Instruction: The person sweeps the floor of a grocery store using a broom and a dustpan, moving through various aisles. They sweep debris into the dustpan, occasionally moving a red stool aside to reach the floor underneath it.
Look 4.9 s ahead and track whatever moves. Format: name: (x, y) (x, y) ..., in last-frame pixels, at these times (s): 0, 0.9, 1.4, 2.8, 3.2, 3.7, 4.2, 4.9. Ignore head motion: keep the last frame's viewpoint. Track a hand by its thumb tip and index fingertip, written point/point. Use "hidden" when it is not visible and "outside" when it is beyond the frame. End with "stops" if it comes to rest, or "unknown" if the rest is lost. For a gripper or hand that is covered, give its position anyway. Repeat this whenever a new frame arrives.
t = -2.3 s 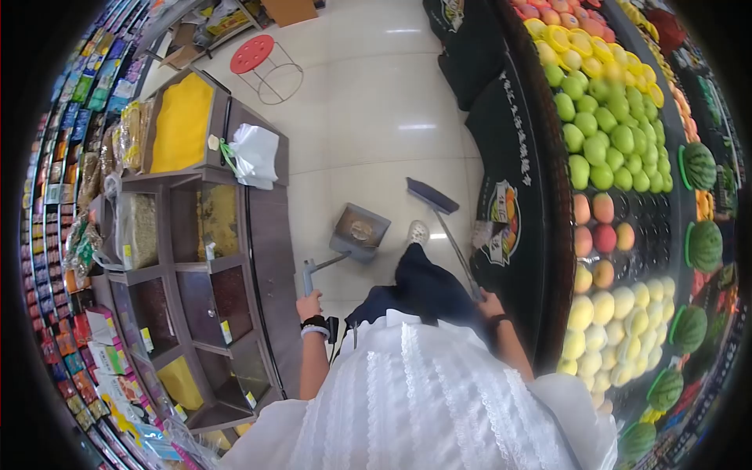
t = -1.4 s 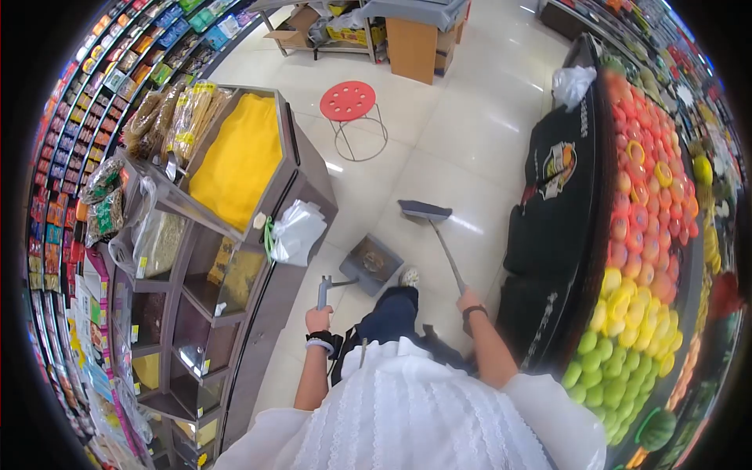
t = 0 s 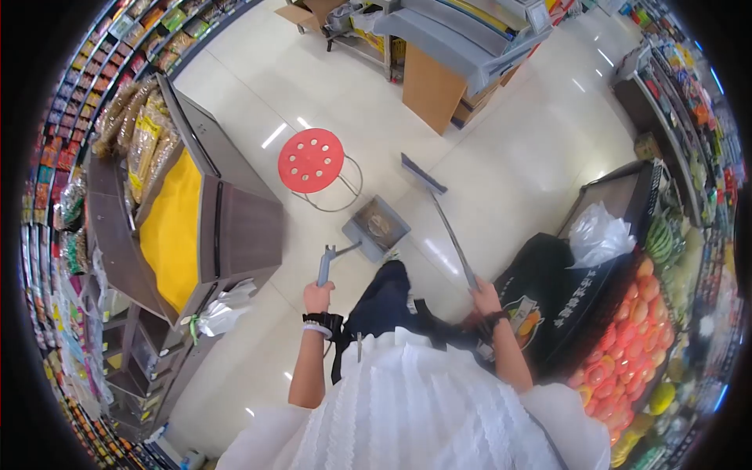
gray long-handled dustpan: (376, 229) (383, 152) (389, 154) (382, 174) (371, 228) (371, 265) stops
gray broom: (427, 183) (376, 74) (397, 109) (398, 109) (377, 102) (366, 118) stops
left hand: (330, 285)/(327, 291) (386, 204)/(385, 215) (399, 195)/(402, 206) (399, 229)/(401, 239) (405, 276)/(412, 280) (404, 297)/(413, 297) stops
right hand: (472, 289)/(475, 273) (434, 102)/(430, 98) (487, 119)/(477, 119) (499, 102)/(488, 102) (462, 98)/(454, 95) (436, 102)/(442, 104) (436, 113)/(442, 115) (435, 113)/(440, 116)

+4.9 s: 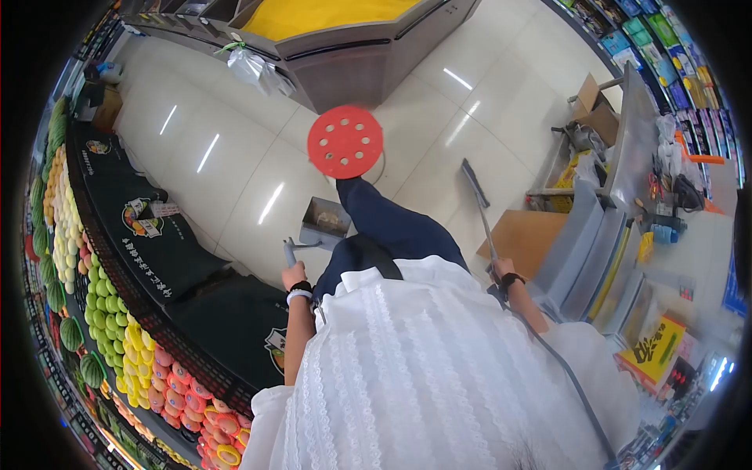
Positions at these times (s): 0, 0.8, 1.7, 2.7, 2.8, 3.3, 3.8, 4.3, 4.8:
gray long-handled dustpan: (324, 223) (316, 218) (331, 220) (366, 231) (366, 232) (376, 232) (376, 236) (374, 248) (359, 264)
gray broom: (477, 193) (383, 125) (406, 168) (416, 199) (402, 226) (482, 193) (400, 234) (455, 207) (383, 257)
left hand: (300, 265)/(300, 271) (302, 263)/(299, 272) (301, 283)/(302, 289) (321, 278)/(313, 282) (319, 277)/(313, 283) (330, 283)/(324, 288) (338, 276)/(332, 282) (322, 312)/(314, 315) (325, 320)/(320, 323)
right hand: (493, 259)/(490, 265) (467, 201)/(464, 185) (506, 238)/(501, 225) (457, 290)/(456, 275) (463, 293)/(459, 282) (503, 286)/(504, 272) (477, 302)/(471, 292) (490, 301)/(490, 288) (454, 324)/(450, 312)

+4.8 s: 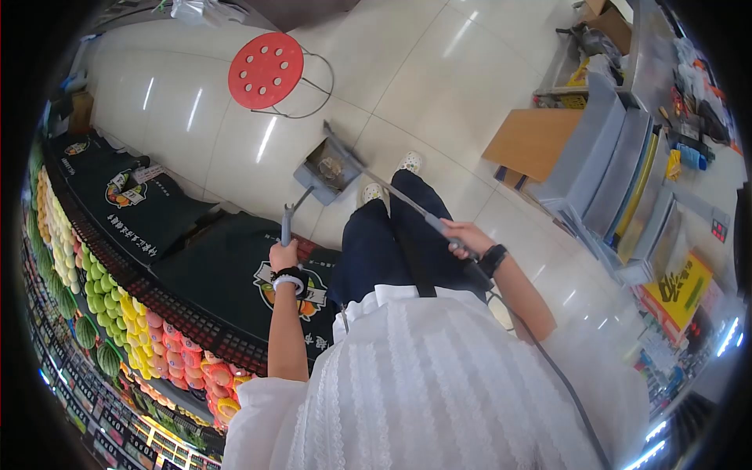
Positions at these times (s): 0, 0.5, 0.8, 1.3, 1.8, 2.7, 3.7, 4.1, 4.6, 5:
gray long-handled dustpan: (328, 170) (319, 183) (322, 175) (284, 225) (284, 222) (281, 195) outside outside outside outside
gray broom: (349, 155) (399, 103) (489, 101) (508, 119) (503, 135) (536, 128) (523, 87) (526, 52) (564, 23) outside
left hand: (294, 242)/(290, 246) (287, 245)/(287, 248) (294, 248)/(288, 251) (283, 249)/(277, 253) (266, 257)/(260, 261) (268, 216)/(262, 221) outside outside outside outside
right hand: (447, 233)/(443, 218) (496, 223)/(497, 201) (511, 196)/(511, 191) (514, 224)/(516, 217) (499, 239)/(505, 228) (511, 215)/(511, 210) (490, 131)/(485, 131) (492, 74)/(490, 77) (532, 35)/(530, 36) (557, 8)/(556, 17)

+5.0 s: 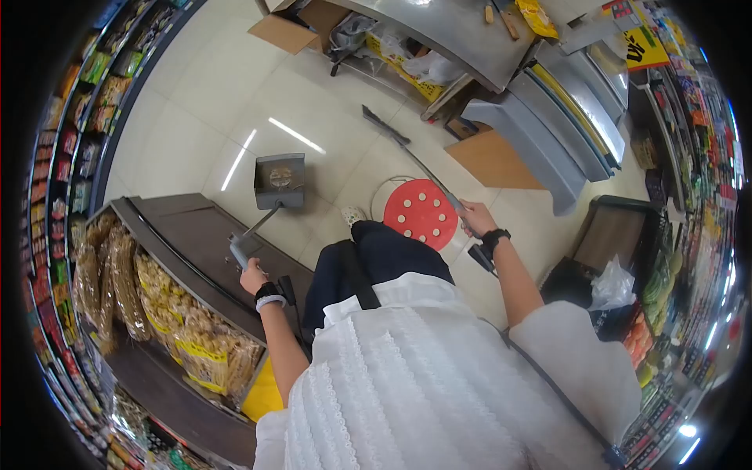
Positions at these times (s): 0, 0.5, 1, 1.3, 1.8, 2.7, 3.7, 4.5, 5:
gray long-handled dustpan: (280, 181) (250, 151) (230, 142) (231, 142) (232, 137) (228, 136) (206, 122) (208, 147) (204, 159)
gray broom: (392, 133) (380, 98) (292, 87) (344, 72) (338, 65) (292, 57) (274, 56) (234, 47) (226, 69)
left hand: (254, 258)/(258, 267) (217, 217)/(218, 227) (204, 197)/(205, 205) (203, 192)/(204, 200) (203, 186)/(206, 196) (205, 178)/(207, 187) (186, 187)/(187, 195) (200, 213)/(203, 219) (206, 224)/(208, 231)
right hand: (459, 211)/(456, 200) (374, 172)/(376, 169) (358, 149)/(364, 144) (348, 120)/(354, 120) (333, 136)/(344, 128) (332, 122)/(339, 112) (275, 90)/(286, 78) (287, 76)/(292, 71) (286, 92)/(286, 84)

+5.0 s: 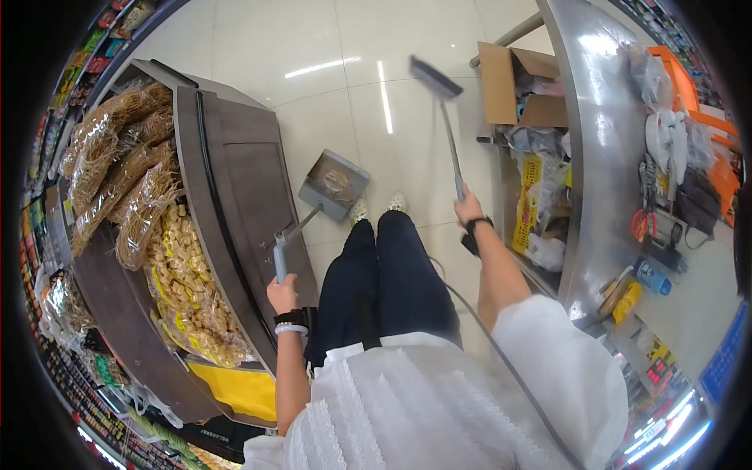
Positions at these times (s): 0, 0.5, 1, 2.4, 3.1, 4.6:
gray long-handled dustpan: (334, 184) (322, 196) (332, 203) (327, 198) (344, 201) (306, 138)
gray broom: (438, 87) (392, 153) (378, 152) (345, 203) (450, 244) (441, 155)
left hand: (293, 275)/(291, 282) (281, 275)/(282, 282) (276, 274)/(275, 279) (295, 230)/(289, 228) (298, 231)/(292, 236) (264, 185)/(265, 193)
right hand: (460, 203)/(465, 185) (497, 275)/(495, 253) (498, 252)/(491, 231) (423, 338)/(422, 321) (402, 331)/(418, 316) (461, 262)/(464, 244)

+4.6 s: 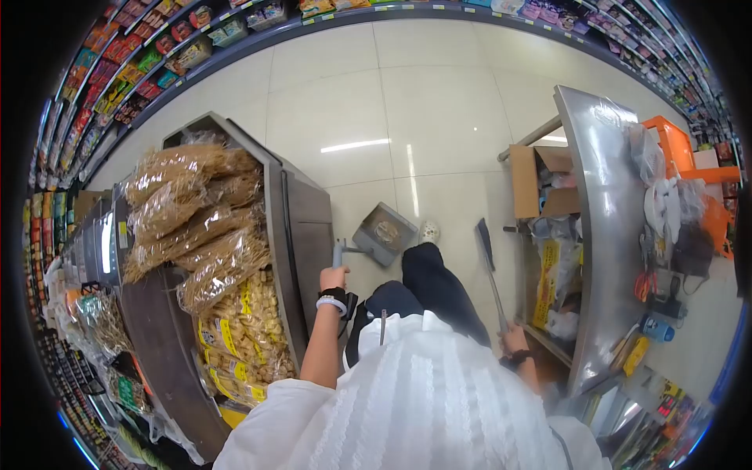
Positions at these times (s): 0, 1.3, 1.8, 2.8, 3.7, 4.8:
gray long-handled dustpan: (384, 234) (389, 102) (418, 104) (397, 106) (354, 71) (284, 47)
gray broom: (486, 254) (490, 99) (490, 109) (488, 105) (437, 31) (301, 10)
left hand: (346, 269)/(345, 275) (356, 125)/(351, 133) (393, 116)/(386, 119) (350, 122)/(343, 129) (334, 115)/(334, 119) (284, 56)/(287, 63)
right hand: (500, 335)/(502, 322) (516, 165)/(520, 161) (496, 175)/(498, 170) (510, 158)/(510, 162) (477, 49)/(479, 51) (347, 11)/(344, 13)

